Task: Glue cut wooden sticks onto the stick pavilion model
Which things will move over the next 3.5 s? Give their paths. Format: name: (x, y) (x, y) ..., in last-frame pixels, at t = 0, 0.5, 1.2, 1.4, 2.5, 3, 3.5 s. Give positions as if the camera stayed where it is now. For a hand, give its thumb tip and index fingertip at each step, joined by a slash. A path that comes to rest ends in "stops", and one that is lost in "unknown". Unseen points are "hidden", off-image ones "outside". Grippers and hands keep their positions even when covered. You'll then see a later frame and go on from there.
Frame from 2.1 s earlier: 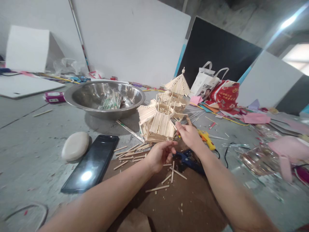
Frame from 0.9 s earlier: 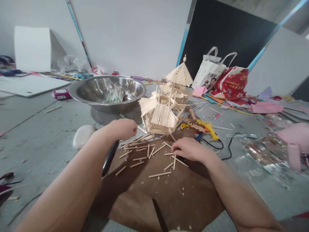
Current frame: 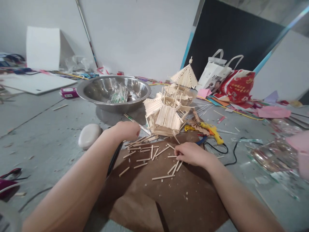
green-printed chopstick packet: (136, 123) (136, 123) (136, 123) (129, 120) (120, 127) (134, 137) hidden
long wooden chopstick: hidden hidden hidden hidden hidden (186, 133) (196, 125)
left hand: (134, 138)/(135, 139) (138, 139)/(138, 140) (144, 131)/(147, 132) (142, 133)/(147, 134) (157, 132)/(159, 134) (179, 138)/(177, 139) (175, 132)/(168, 137)
right hand: (178, 157)/(178, 158) (181, 153)/(182, 152) (180, 150)/(177, 147) (180, 147)/(175, 141) (182, 142)/(177, 137) (196, 135)/(194, 135) (219, 122)/(218, 122)

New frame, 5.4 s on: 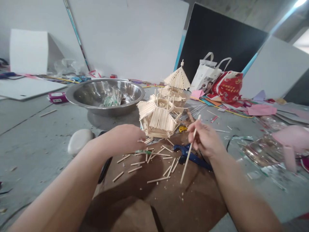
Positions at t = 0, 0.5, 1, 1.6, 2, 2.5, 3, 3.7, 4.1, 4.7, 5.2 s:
green-printed chopstick packet: (147, 153) (132, 151) stops
long wooden chopstick: (190, 150) (179, 155) (175, 157) (173, 154) (173, 154) (173, 154) (173, 154) (173, 154) (176, 161) (167, 155) (165, 147)
left hand: (152, 146)/(148, 149) (181, 152)/(179, 155) (179, 150)/(178, 153) (178, 148)/(177, 151) (178, 148)/(176, 151) (178, 147)/(176, 151) (179, 148)/(176, 151) (180, 148)/(177, 151) (174, 136)/(181, 145) (173, 135)/(177, 150) (174, 133)/(174, 149)
right hand: (196, 120)/(189, 130) (174, 133)/(172, 141) (173, 133)/(170, 138) (174, 133)/(170, 138) (174, 132)/(170, 136) (174, 132)/(170, 136) (174, 132)/(171, 137) (175, 132)/(171, 137) (175, 132)/(172, 139) (175, 136)/(177, 151) (181, 135)/(174, 135)

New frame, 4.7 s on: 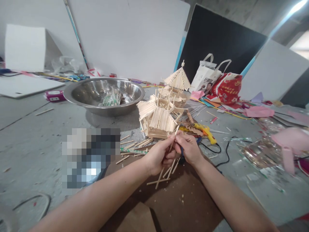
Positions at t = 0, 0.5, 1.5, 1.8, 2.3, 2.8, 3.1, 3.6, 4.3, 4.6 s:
blue cutting pliers: (183, 155) (183, 155) (214, 138) (205, 145) (210, 153) (191, 150) (179, 156) (173, 161) stops
long wooden chopstick: (168, 157) (166, 149) (154, 155) (152, 159) (165, 162) (164, 161) (164, 161) (166, 165) (163, 160) (163, 160)
left hand: (174, 136)/(178, 152) (176, 134)/(175, 150) (157, 156)/(150, 171) (158, 158)/(155, 170) (169, 169)/(160, 182) (163, 164)/(152, 177) (163, 166)/(155, 178) (166, 170)/(162, 180) (163, 166)/(162, 162) (164, 167)/(165, 165)
right hand: (176, 137)/(178, 152) (182, 136)/(175, 136) (213, 149)/(214, 144) (201, 150)/(194, 154) (203, 161)/(183, 151) (189, 161)/(190, 146) (181, 166)/(180, 148) (178, 174)/(174, 155) (176, 173)/(174, 160) (176, 172)/(173, 159)

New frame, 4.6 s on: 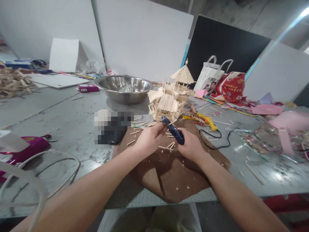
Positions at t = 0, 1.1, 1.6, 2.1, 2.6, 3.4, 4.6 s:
blue cutting pliers: (174, 130) (173, 130) (174, 131) (178, 140) (183, 143) (182, 142) (182, 134)
long wooden chopstick: (166, 127) (166, 127) (166, 127) (162, 133) (166, 136) (166, 135) (165, 129)
left hand: (166, 130)/(167, 132) (167, 130)/(171, 131) (168, 129)/(169, 134) (161, 136)/(159, 138) (161, 143)/(163, 141) (159, 143)/(164, 136) (163, 135)/(166, 131)
right hand: (177, 141)/(175, 132) (178, 142)/(175, 131) (178, 143)/(176, 137) (172, 137)/(179, 148) (176, 135)/(182, 146) (175, 134)/(181, 144) (181, 143)/(180, 140)

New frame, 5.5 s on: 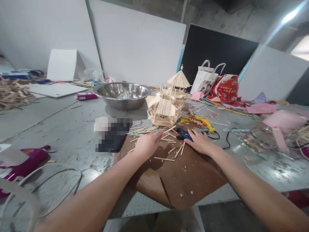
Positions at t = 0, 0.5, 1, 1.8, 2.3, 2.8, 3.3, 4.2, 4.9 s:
yellow hot glue gun: (204, 122) (204, 122) (204, 122) (204, 122) (204, 122) (204, 122) (204, 122) (204, 122) (211, 109)
short cut wooden stick: hidden hidden (175, 130) (175, 121) (175, 114) (175, 115) (175, 115) (176, 113) (177, 117)
left hand: (161, 137)/(163, 133) (162, 140)/(164, 138) (160, 136)/(161, 132) (179, 120)/(177, 122) (176, 116)/(175, 119) (175, 116)/(176, 118) (175, 116)/(175, 117) (176, 115)/(175, 118) (178, 119)/(178, 123)
right hand: (186, 138)/(188, 129) (173, 134)/(176, 136) (179, 131)/(175, 130) (176, 113)/(177, 114) (172, 111)/(175, 114) (172, 111)/(175, 115) (172, 111)/(175, 115) (207, 116)/(209, 119) (209, 113)/(210, 116)

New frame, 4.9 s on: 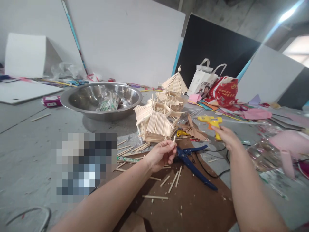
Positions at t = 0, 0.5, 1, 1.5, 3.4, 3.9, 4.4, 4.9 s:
yellow hot glue gun: (212, 122) (212, 124) (198, 133) (197, 133) (207, 128) (204, 131) (204, 135) (204, 135)
right hand: (211, 127)/(210, 130) (204, 135)/(201, 131) (193, 142)/(190, 137) (191, 141)/(189, 137) (202, 134)/(202, 135) (202, 129)/(206, 139) (179, 134)/(178, 136) (172, 135)/(173, 136)

